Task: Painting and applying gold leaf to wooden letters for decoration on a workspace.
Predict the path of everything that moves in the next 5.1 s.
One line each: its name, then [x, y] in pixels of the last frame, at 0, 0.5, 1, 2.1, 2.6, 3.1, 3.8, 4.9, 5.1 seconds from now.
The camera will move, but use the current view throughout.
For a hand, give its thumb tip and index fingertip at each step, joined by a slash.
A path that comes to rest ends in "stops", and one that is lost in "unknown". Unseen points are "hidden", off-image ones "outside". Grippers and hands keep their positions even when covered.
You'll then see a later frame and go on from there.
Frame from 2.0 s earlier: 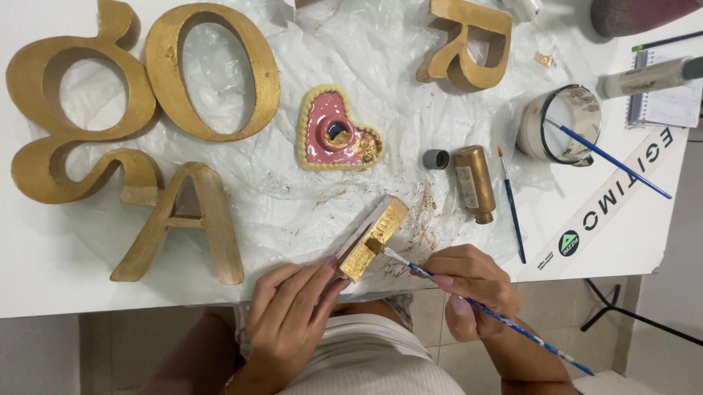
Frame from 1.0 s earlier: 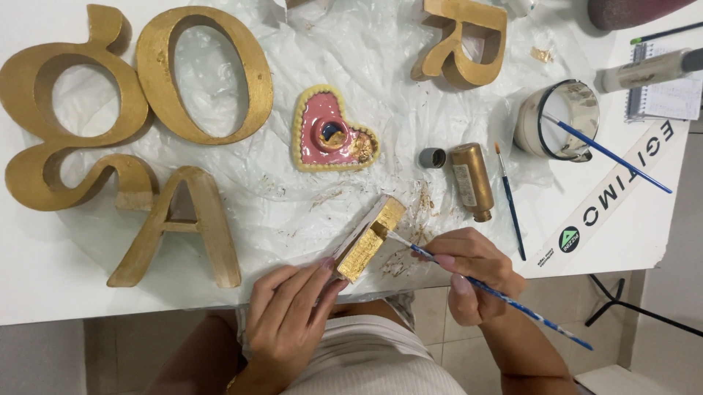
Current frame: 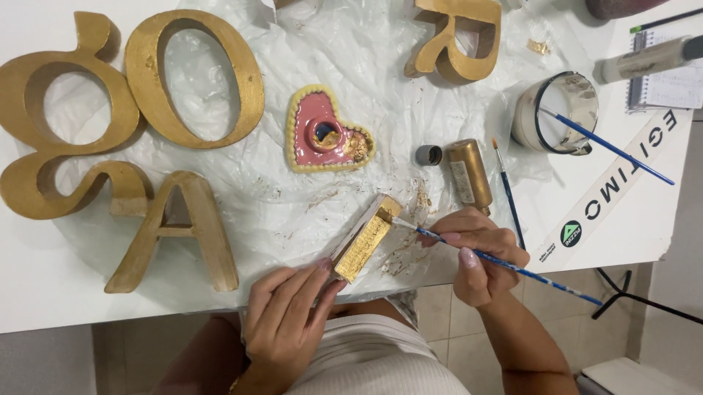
blue paintbrush with white paint marks: [490, 259] [496, 245] [502, 235] [498, 261] [491, 273] [482, 295] [459, 337] [469, 336] [444, 322]
right hand: [466, 246]/[456, 241] [471, 233]/[456, 228] [478, 224]/[461, 220] [474, 248]/[459, 239] [464, 258]/[450, 250] [457, 283]/[441, 271] [444, 323]/[422, 309] [444, 318]/[435, 318] [426, 310]/[405, 299]

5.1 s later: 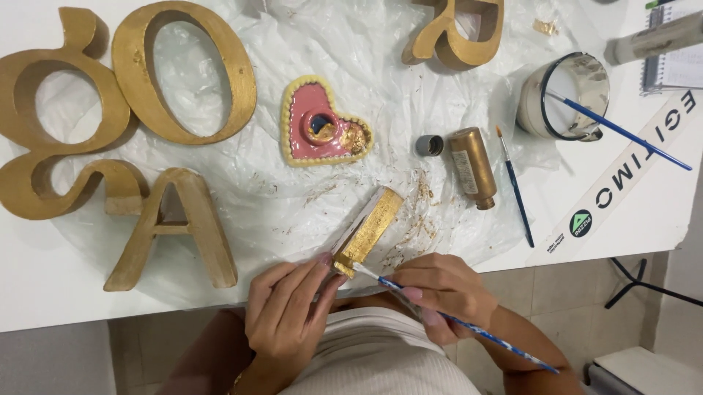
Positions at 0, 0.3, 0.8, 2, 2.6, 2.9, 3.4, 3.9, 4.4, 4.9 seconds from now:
blue paintbrush with white paint marks: [447, 316] [455, 315] [474, 322] [477, 279] [486, 269] [497, 267] [506, 261] [501, 239] [524, 245] [432, 189]
right hand: [429, 304]/[407, 293] [437, 300]/[415, 290] [449, 303]/[435, 296] [454, 266]/[443, 256] [463, 254]/[452, 246] [473, 252]/[462, 244] [477, 247]/[466, 239] [476, 228]/[462, 215] [496, 232]/[483, 225] [415, 205]/[400, 215]

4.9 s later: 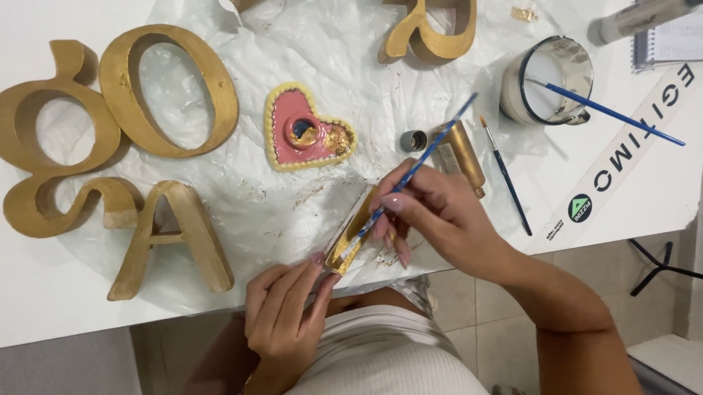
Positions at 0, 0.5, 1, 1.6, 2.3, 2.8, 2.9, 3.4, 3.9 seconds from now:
blue paintbrush with white paint marks: [404, 181] [469, 116] [463, 150] [482, 156] [494, 172] [497, 158] [516, 166] [479, 225] [503, 221]
right hand: [388, 198]/[376, 208] [440, 136]/[428, 145] [438, 168]/[424, 171] [454, 168]/[436, 174] [469, 184]/[451, 194] [476, 167]/[456, 170] [492, 171]/[473, 170] [457, 224]/[447, 212] [475, 217]/[460, 205]

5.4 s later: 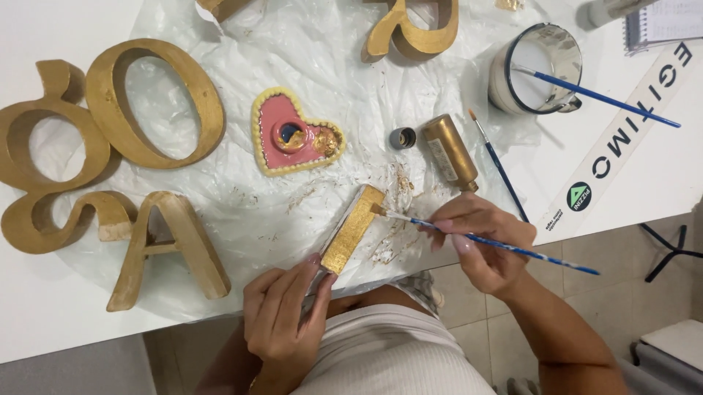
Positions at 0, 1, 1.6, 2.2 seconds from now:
blue paintbrush with white paint marks: [484, 241] [462, 271] [448, 281] [439, 295]
right hand: [456, 232]/[442, 225] [447, 261]/[425, 250] [433, 267]/[411, 256] [415, 282]/[401, 274]

